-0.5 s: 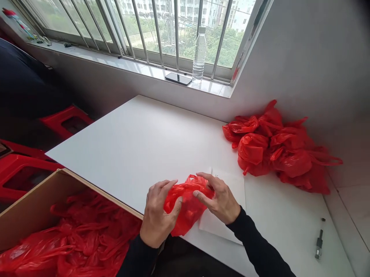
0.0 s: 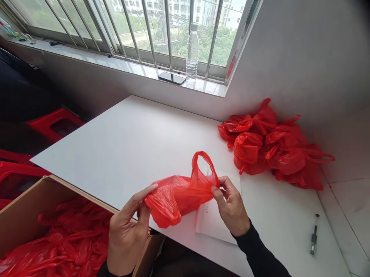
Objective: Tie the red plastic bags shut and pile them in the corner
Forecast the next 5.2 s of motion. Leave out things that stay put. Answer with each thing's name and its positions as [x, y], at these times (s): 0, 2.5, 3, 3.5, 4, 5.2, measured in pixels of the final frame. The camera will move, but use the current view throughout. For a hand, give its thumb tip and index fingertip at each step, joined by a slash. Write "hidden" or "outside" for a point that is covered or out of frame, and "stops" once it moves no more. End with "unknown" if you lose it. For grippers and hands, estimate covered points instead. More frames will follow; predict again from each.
red plastic bag with sweets: [176, 197] [171, 206] [173, 206] [179, 203] [183, 199] [182, 251]
right hand: [215, 185]/[213, 190] [182, 193]/[180, 192] [200, 205]/[193, 202] [204, 196]/[201, 200] [234, 192]/[233, 172] [206, 244]/[191, 250]

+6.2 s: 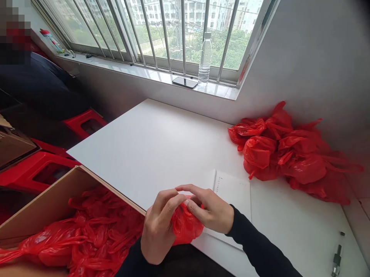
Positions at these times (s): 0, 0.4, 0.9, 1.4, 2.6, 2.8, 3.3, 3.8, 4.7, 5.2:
red plastic bag with sweets: [187, 222] [183, 217] [176, 210] [150, 212] [60, 236] hidden hidden hidden [106, 209] hidden
black pen: [337, 260] [337, 260] [337, 260] [337, 260] [337, 260] [337, 260] [337, 260] [334, 246] [326, 220] [321, 203]
left hand: [178, 206]/[187, 200] [175, 204]/[184, 188] [152, 220]/[158, 200] [138, 211]/[140, 202] [83, 218]/[69, 215] unknown
right hand: [189, 201]/[180, 198] [190, 191]/[187, 196] [211, 187]/[211, 187] [211, 198]/[212, 188] [203, 214]/[200, 209] [202, 212]/[198, 207] [251, 200]/[246, 195] [327, 242]/[342, 244] unknown

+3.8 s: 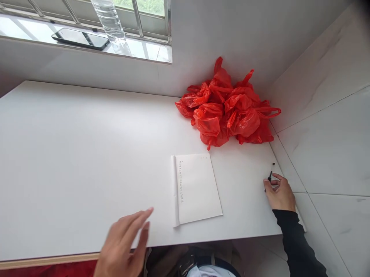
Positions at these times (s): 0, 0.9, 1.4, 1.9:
red plastic bag: [210, 124] [210, 124] [210, 124] [191, 152]
black pen: [269, 180] [264, 169] [260, 160] [260, 160]
left hand: [154, 233]/[160, 212] [83, 264]/[84, 249] unknown

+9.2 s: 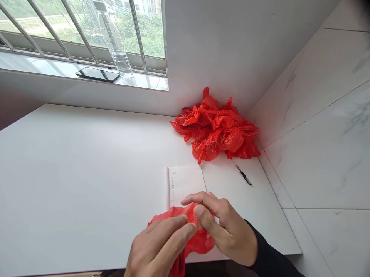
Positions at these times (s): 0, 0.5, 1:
right hand: [193, 213]/[179, 205] [197, 204]/[196, 211] [201, 214]/[200, 202]

